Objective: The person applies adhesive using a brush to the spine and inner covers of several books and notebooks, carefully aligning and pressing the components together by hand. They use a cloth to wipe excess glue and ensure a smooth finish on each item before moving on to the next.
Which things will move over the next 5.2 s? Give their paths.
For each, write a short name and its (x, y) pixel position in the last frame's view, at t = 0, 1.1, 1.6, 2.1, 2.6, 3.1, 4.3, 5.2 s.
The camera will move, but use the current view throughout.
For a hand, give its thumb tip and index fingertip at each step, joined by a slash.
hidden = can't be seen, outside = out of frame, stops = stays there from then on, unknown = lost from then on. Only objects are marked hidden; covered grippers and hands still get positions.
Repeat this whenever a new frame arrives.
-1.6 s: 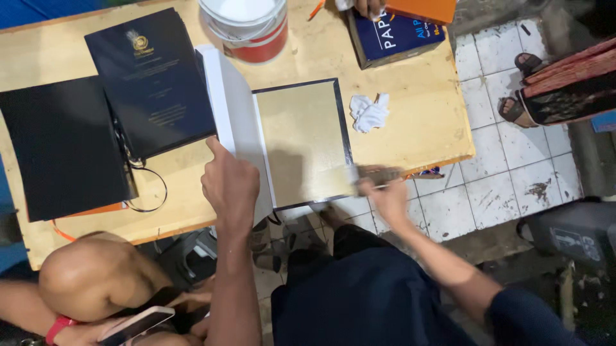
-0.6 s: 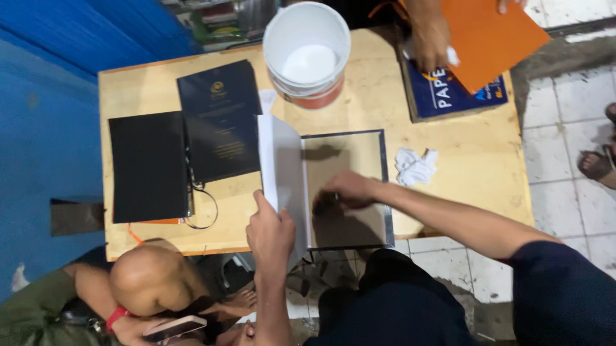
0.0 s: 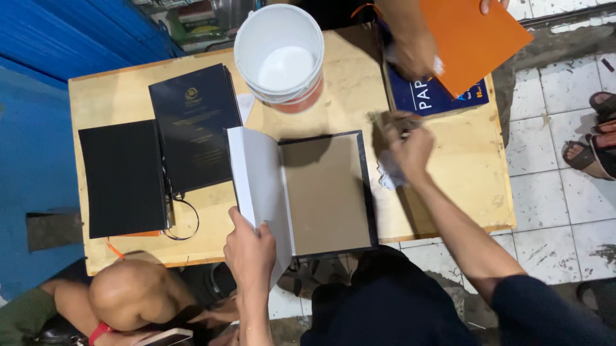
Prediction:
wooden-handled glue brush: (395, 123) (317, 160) (270, 49) (270, 61) stops
black hardcover book with gold lettering: (286, 198) (265, 210) (258, 203) (264, 205) (281, 206) (290, 210) (286, 204) (281, 207)
left hand: (262, 226)/(237, 210) (257, 223)/(235, 200) (259, 221)/(239, 199) (257, 224)/(236, 205) (264, 229)/(248, 206) (294, 206)/(279, 185) (298, 210)/(277, 185) (283, 233)/(268, 217)
right hand: (386, 128)/(385, 119) (312, 171)/(313, 155) (270, 29)/(276, 9) (337, 107)/(342, 100) (354, 204)/(359, 213) (293, 215)/(308, 216) (299, 172)/(291, 172) (308, 111)/(297, 137)

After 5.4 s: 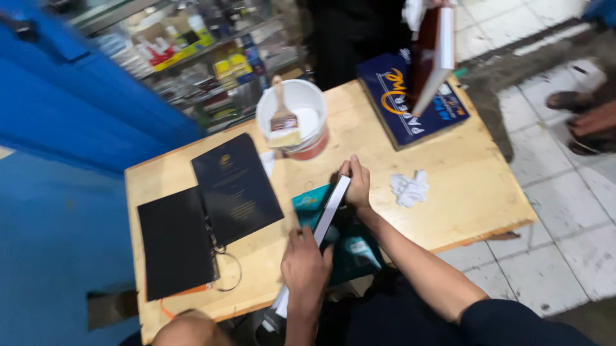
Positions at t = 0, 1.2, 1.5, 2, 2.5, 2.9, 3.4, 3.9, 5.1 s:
black hardcover book with gold lettering: (316, 240) (335, 243) (335, 242) (333, 245) (333, 241) (339, 237) (337, 240) (334, 240) (321, 240)
crumpled white cloth: (409, 188) (394, 232) (398, 223) (404, 235) (406, 224) (398, 218) (419, 212) (423, 217) (313, 252)
left hand: (330, 247)/(310, 225) (346, 249)/(362, 224) (345, 250)/(363, 224) (343, 250)/(359, 226) (341, 249)/(362, 220) (346, 244)/(360, 221) (346, 247)/(358, 222) (352, 240)/(360, 220) (279, 257)/(268, 243)
right hand: (355, 157)/(344, 180) (398, 247)/(392, 224) (397, 233)/(387, 221) (410, 249)/(397, 225) (412, 231)/(402, 238) (396, 227)/(396, 213) (412, 226)/(413, 212) (418, 230)/(421, 213) (331, 250)/(305, 241)

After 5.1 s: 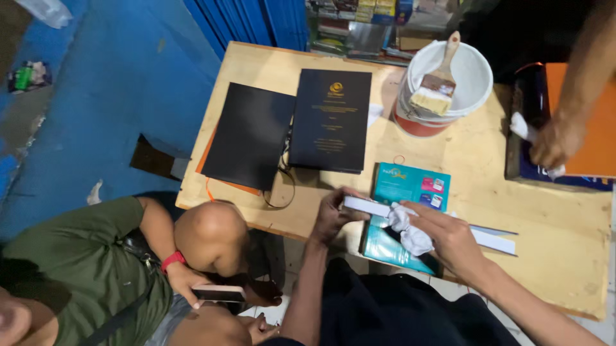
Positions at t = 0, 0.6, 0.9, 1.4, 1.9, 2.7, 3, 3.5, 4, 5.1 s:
black hardcover book with gold lettering: (426, 225) (425, 221) (428, 222) (425, 223) (395, 209) (434, 238) (437, 235) (440, 244) (441, 240) (418, 227)
crumpled white cloth: (409, 231) (314, 238) (436, 253) (489, 220) (419, 233) (464, 255) (461, 260) (470, 249) (494, 256) (474, 268)
left hand: (371, 218)/(363, 198) (356, 213)/(361, 205) (371, 221)/(369, 205) (374, 224)/(371, 205) (414, 207)/(410, 211) (432, 252)/(468, 248) (446, 255)/(470, 240) (443, 257)/(476, 236) (445, 253)/(477, 237) (412, 210)/(408, 189)
right hand: (425, 239)/(406, 216) (324, 241)/(306, 226) (453, 255)/(439, 239) (470, 242)/(499, 215) (416, 252)/(421, 216) (466, 265)/(469, 248) (452, 264)/(457, 255) (465, 261)/(472, 236) (491, 272)/(488, 244) (497, 261)/(471, 255)

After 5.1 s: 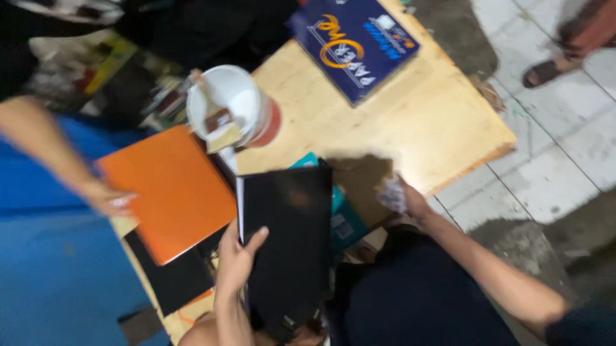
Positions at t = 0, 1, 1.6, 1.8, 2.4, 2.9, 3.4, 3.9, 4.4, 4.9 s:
black hardcover book with gold lettering: (286, 240) (302, 213) (308, 209) (289, 214) (301, 205) (304, 210) (304, 209) (306, 210) (303, 206) (299, 208)
crumpled white cloth: (393, 195) (361, 208) (373, 205) (380, 210) (372, 208) (322, 149) (309, 132) (304, 129) (349, 189) (375, 225)
left hand: (267, 236)/(255, 221) (281, 234)/(272, 222) (300, 254)/(279, 243) (303, 245)/(278, 228) (360, 228)/(323, 190) (362, 230)/(336, 190) (361, 230)/(336, 189) (362, 230)/(336, 189) (361, 227)/(325, 189) (361, 228)/(321, 190)
right hand: (400, 176)/(385, 186) (351, 210)/(349, 199) (364, 202)/(365, 192) (373, 211)/(370, 204) (363, 214)/(372, 208) (319, 156)/(328, 150) (308, 142)/(313, 135) (306, 137)/(311, 133) (351, 195)/(354, 188) (375, 233)/(374, 223)

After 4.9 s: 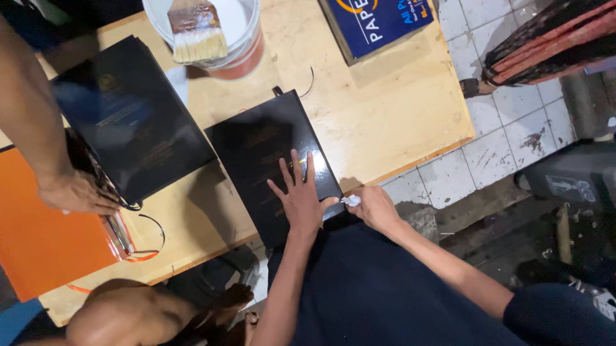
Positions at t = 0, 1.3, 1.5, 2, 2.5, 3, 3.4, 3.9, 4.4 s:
black hardcover book with gold lettering: (275, 168) (293, 180) (284, 179) stops
crumpled white cloth: (352, 201) (360, 157) (348, 166) (347, 174) (315, 134) (320, 142) (279, 90) (273, 87) (345, 179)
left hand: (340, 202)/(307, 154) (266, 208)/(296, 185) (253, 220)/(276, 183) (329, 198)/(296, 157) (327, 195)/(294, 152) (330, 194)/(301, 149) (330, 197)/(303, 149) (329, 197)/(301, 150) (334, 194)/(304, 150)
right hand: (351, 209)/(351, 200) (349, 152)/(345, 148) (340, 171)/(338, 161) (344, 183)/(348, 173) (315, 142)/(313, 129) (317, 146)/(314, 134) (281, 100)/(277, 91) (274, 96)/(267, 89) (349, 184)/(358, 182)

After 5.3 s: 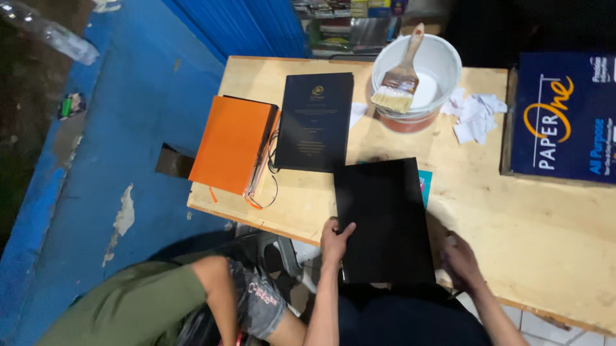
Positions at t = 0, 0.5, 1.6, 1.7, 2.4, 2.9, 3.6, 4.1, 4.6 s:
black hardcover book with gold lettering: (383, 221) (361, 213) (198, 127) (211, 136) (210, 128) (206, 127) (219, 128) stops
crumpled white cloth: (450, 242) (423, 245) (251, 148) (240, 164) (234, 158) (233, 163) (321, 167) (300, 163) (332, 165)
dark navy hardcover book with gold lettering: (314, 122) (314, 122) (314, 122) (314, 122) (314, 122) (314, 122) (314, 122) (292, 111) (305, 111)
left hand: (354, 224)/(342, 226) (327, 214)/(323, 206) (178, 130)/(160, 126) (198, 130)/(182, 124) (200, 134)/(191, 130) (197, 135)/(189, 130) (286, 161)/(283, 144) (259, 144)/(255, 141) (284, 157)/(282, 141)
right hand: (440, 235)/(436, 236) (403, 231)/(407, 223) (239, 139)/(253, 137) (233, 155)/(254, 141) (227, 154)/(245, 133) (224, 157)/(240, 138) (316, 160)/(335, 148) (291, 152)/(294, 141) (339, 140)/(339, 147)

